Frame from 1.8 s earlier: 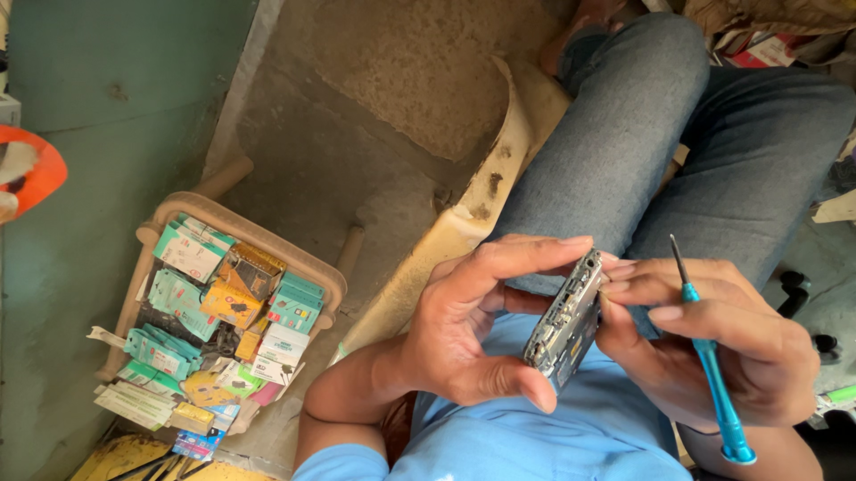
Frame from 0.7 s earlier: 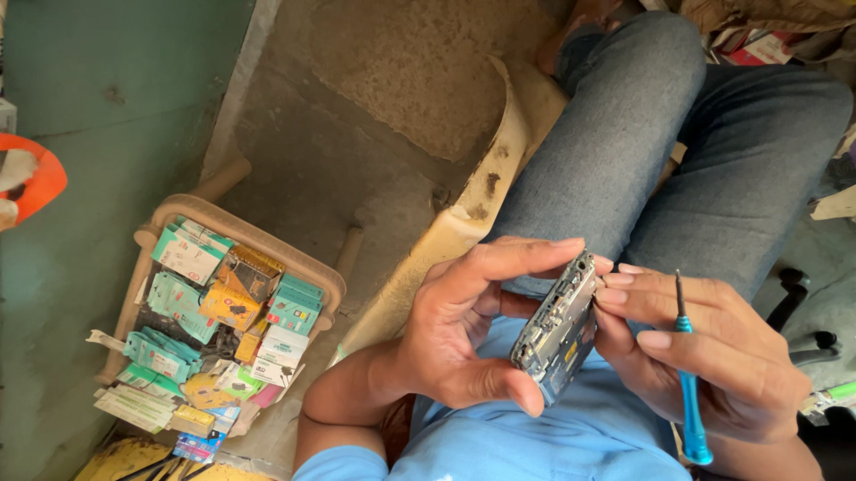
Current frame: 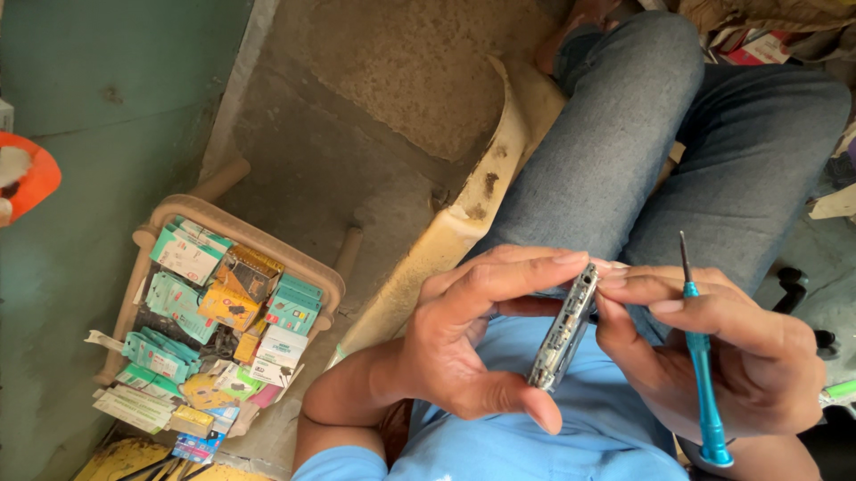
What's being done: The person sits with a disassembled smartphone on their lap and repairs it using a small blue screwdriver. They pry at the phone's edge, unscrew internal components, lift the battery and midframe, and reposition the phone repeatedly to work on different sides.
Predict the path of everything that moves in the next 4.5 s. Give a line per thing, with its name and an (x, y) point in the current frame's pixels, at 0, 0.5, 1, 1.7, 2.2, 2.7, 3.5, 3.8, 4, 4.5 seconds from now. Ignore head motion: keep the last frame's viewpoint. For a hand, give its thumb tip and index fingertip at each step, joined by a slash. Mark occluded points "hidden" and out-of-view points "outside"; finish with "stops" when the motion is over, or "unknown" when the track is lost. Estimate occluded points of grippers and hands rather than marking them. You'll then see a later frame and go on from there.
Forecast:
disassembled smartphone: (563, 329) (566, 327) (568, 321) (565, 320) (567, 322) (558, 315) (540, 294) (538, 300) (537, 303) (551, 277)
small blue screwdriver: (700, 351) (702, 328) (718, 301) (698, 340) (685, 355) (639, 367) (666, 347) (693, 323) (670, 302) (679, 307)
left hand: (545, 429)/(558, 267) (542, 422)/(558, 257) (533, 412)/(565, 236) (536, 409)/(563, 236) (543, 413)/(562, 240) (537, 402)/(555, 230) (482, 333)/(529, 197) (471, 329)/(534, 198) (463, 319)/(540, 197) (543, 290)/(514, 179)
right hand: (595, 306)/(663, 282) (606, 293)/(693, 274) (630, 298)/(688, 264) (602, 308)/(694, 293) (589, 315)/(664, 311) (585, 314)/(615, 322) (628, 323)/(668, 312) (630, 308)/(691, 283) (609, 309)/(648, 264) (597, 309)/(657, 282)

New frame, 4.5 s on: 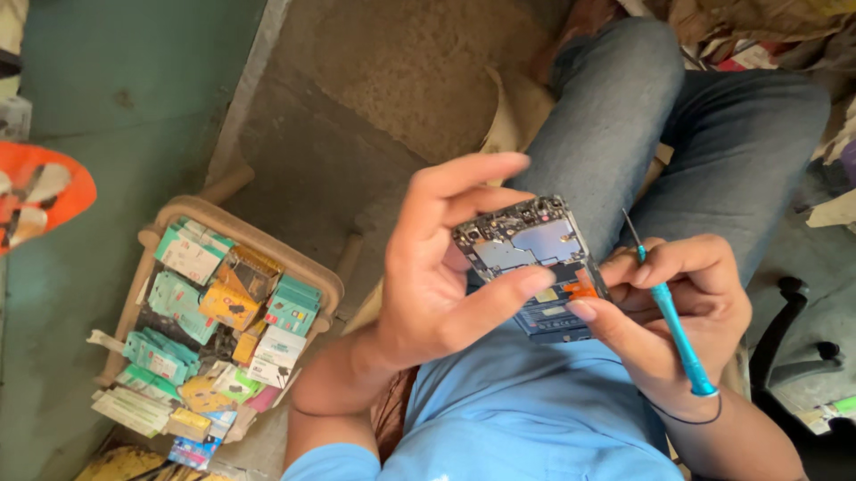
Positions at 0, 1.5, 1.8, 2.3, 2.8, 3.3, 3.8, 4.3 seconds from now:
disassembled smartphone: (539, 273) (562, 298) (557, 295) (542, 286) (539, 288) (547, 295) stops
small blue screwdriver: (666, 305) (691, 282) (693, 293) (663, 339) (646, 349) (674, 353) (661, 356) (653, 350)
left hand: (528, 281)/(501, 175) (576, 271)/(582, 239) (574, 272)/(568, 251) (567, 269)/(561, 259) (561, 269)/(556, 256) (554, 270)/(561, 250) (567, 289)/(564, 248) (579, 285)/(572, 252)
right hand: (587, 307)/(644, 280) (612, 270)/(664, 237) (615, 285)/(667, 246) (587, 293)/(638, 291) (578, 298)/(629, 297) (591, 318)/(655, 304) (594, 294)/(644, 300) (607, 300)/(644, 289)

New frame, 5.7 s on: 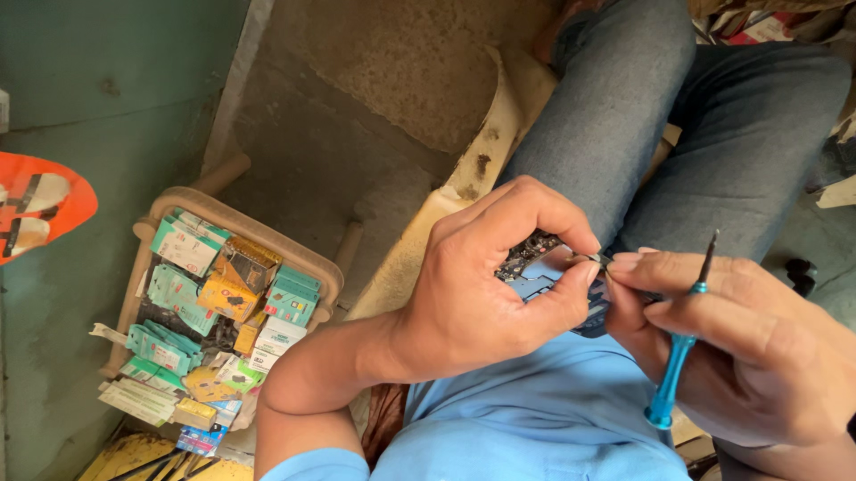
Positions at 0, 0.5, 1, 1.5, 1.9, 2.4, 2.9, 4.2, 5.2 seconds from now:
disassembled smartphone: (552, 283) (551, 287) (555, 293) (559, 299) (560, 301) (559, 301) (559, 301) (557, 299) (571, 304)
small blue screwdriver: (685, 333) (673, 356) (675, 365) (684, 377) (679, 376) (669, 376) (670, 378) (657, 382) (707, 314)
left hand: (588, 266)/(575, 252) (564, 278)/(576, 253) (583, 289)/(589, 254) (591, 295)/(594, 262) (591, 294)/(594, 261) (589, 295)/(592, 262) (589, 294)/(591, 260) (593, 293)/(585, 267) (579, 306)/(571, 290)
right hand: (599, 285)/(677, 285) (610, 316)/(661, 304) (611, 328)/(667, 327) (621, 320)/(662, 337) (618, 318)/(662, 331) (619, 326)/(647, 329) (613, 319)/(649, 325) (611, 313)/(647, 327) (614, 315)/(680, 273)

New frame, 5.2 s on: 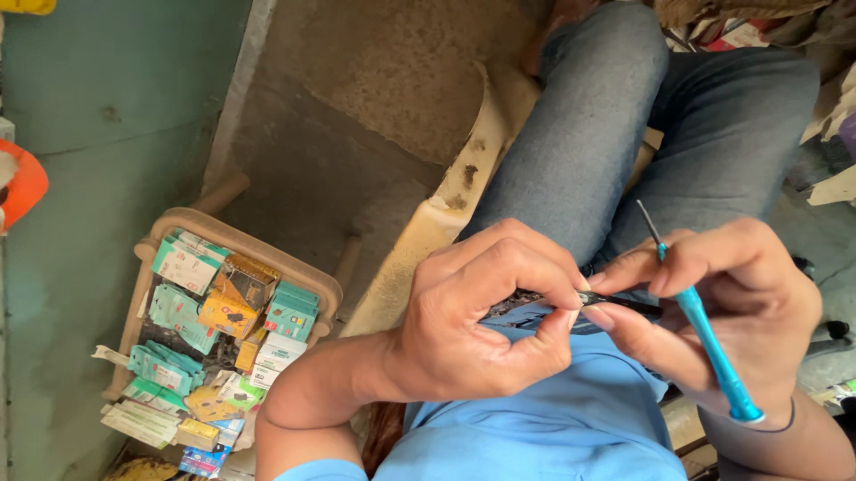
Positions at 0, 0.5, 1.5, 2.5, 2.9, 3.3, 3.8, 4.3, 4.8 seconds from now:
disassembled smartphone: (562, 307) (565, 311) (563, 319) (566, 293) (544, 313) (522, 327) (516, 320) stops
small blue screwdriver: (695, 313) (701, 321) (716, 324) (692, 250) (723, 271) (713, 331) (686, 345) (698, 328) (704, 314)
left hand: (569, 309)/(559, 293) (574, 314)/(573, 289) (566, 317)/(562, 304) (512, 359)/(551, 183) (482, 336)/(536, 172) (448, 297)/(539, 180) (444, 285)/(546, 187) (444, 281)/(556, 187) (444, 280)/(561, 188)
right hand: (606, 317)/(668, 273) (609, 324)/(673, 279) (601, 334)/(661, 287) (612, 271)/(639, 228) (681, 259)/(654, 231) (666, 327)/(667, 296) (621, 316)/(646, 297) (637, 306)/(657, 293) (635, 305)/(648, 291)

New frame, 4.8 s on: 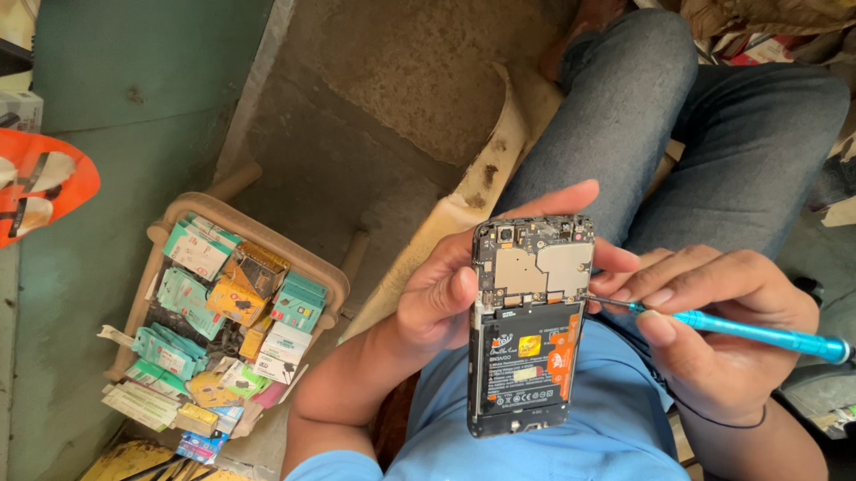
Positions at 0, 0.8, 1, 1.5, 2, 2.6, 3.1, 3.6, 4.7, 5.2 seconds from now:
small blue screwdriver: (718, 325) (720, 327) (719, 329) (718, 329) (717, 323) (721, 325) (723, 322) (721, 309) (731, 334) (731, 339)
left hand: (463, 276)/(581, 192) (465, 277)/(598, 212) (465, 278)/(598, 216) (465, 281)/(593, 227) (466, 285)/(595, 231) (473, 291)/(611, 229) (475, 290)/(612, 230) (474, 293)/(605, 239) (475, 291)/(619, 232) (475, 292)/(617, 229)
right hand: (649, 312)/(662, 299) (653, 324)/(663, 316) (651, 326)/(661, 318) (648, 329)/(659, 321) (651, 326)/(659, 318) (656, 331)/(661, 322) (663, 330)/(663, 323) (673, 324)/(670, 316) (666, 333)/(675, 312) (666, 331)/(677, 312)

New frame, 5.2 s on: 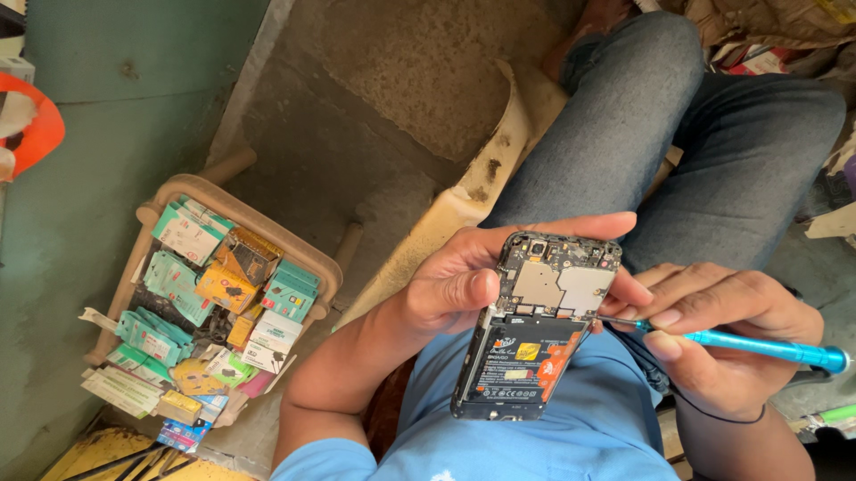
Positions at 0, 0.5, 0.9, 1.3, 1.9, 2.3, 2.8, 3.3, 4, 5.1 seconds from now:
small blue screwdriver: (722, 339) (724, 344) (719, 361) (705, 374) (697, 392) (697, 392) (701, 393) (707, 389) (714, 388) (732, 362)
left hand: (479, 282)/(618, 227) (483, 279)/(618, 224) (481, 284)/(604, 230) (481, 286)/(609, 219) (483, 299)/(602, 235) (487, 303)/(610, 235) (485, 300)/(607, 236) (488, 292)/(609, 234) (484, 277)/(613, 231) (476, 274)/(610, 219)
right hand: (660, 330)/(671, 312) (661, 333)/(675, 315) (654, 337)/(672, 324) (642, 342)/(662, 318) (625, 348)/(642, 337) (627, 348)/(649, 338) (633, 347)/(649, 338) (643, 346)/(664, 336) (643, 339)/(657, 330) (706, 358)/(688, 314)

